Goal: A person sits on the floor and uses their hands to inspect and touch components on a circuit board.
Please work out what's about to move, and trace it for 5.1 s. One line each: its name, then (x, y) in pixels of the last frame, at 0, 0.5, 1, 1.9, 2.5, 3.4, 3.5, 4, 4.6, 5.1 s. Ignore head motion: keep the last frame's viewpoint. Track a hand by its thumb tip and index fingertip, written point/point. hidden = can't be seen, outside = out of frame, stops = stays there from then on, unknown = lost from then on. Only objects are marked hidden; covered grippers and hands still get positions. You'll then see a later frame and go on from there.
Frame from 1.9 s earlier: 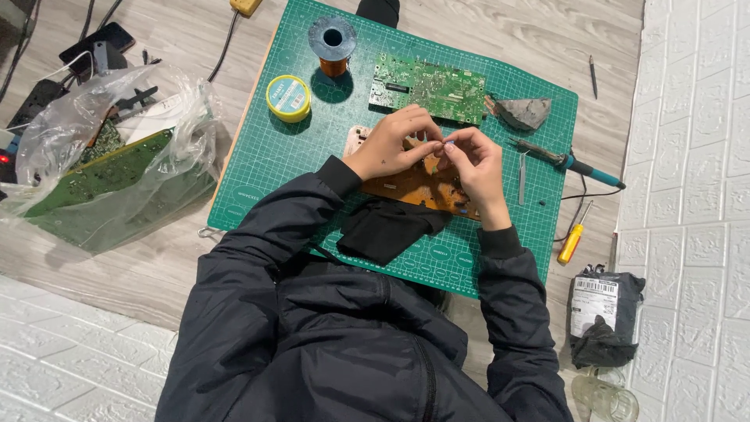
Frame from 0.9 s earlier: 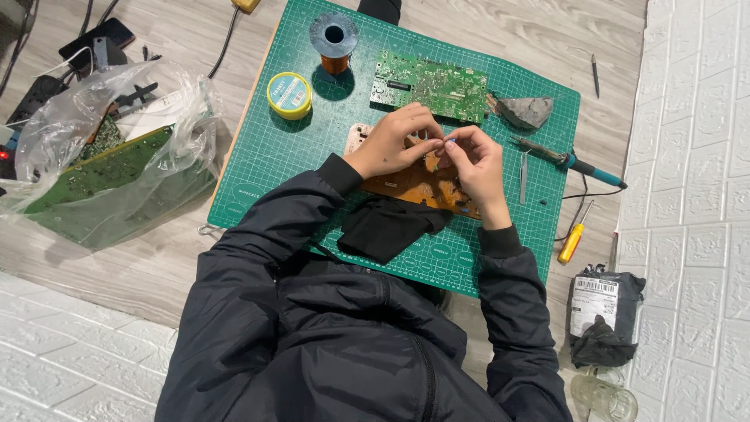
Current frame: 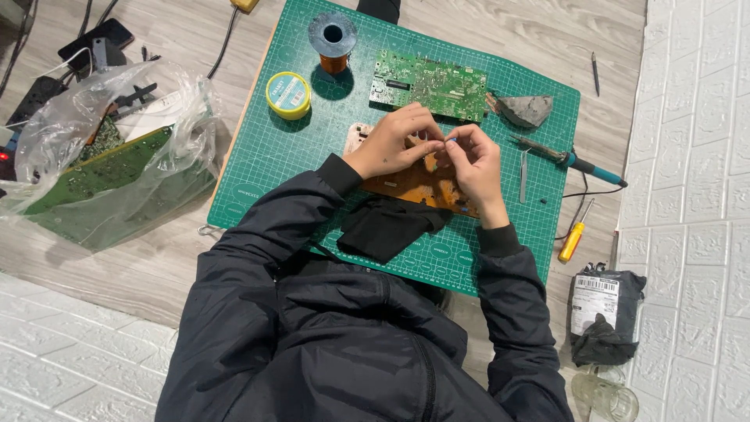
right hand: (448, 142)/(445, 140) (447, 142)/(444, 139) (446, 143)/(444, 140) (450, 149)/(451, 148) (447, 153)/(448, 152) (444, 150)/(445, 145) (445, 150)/(447, 148) (433, 158)/(434, 158) (448, 143)/(443, 136) (446, 146)/(445, 140)

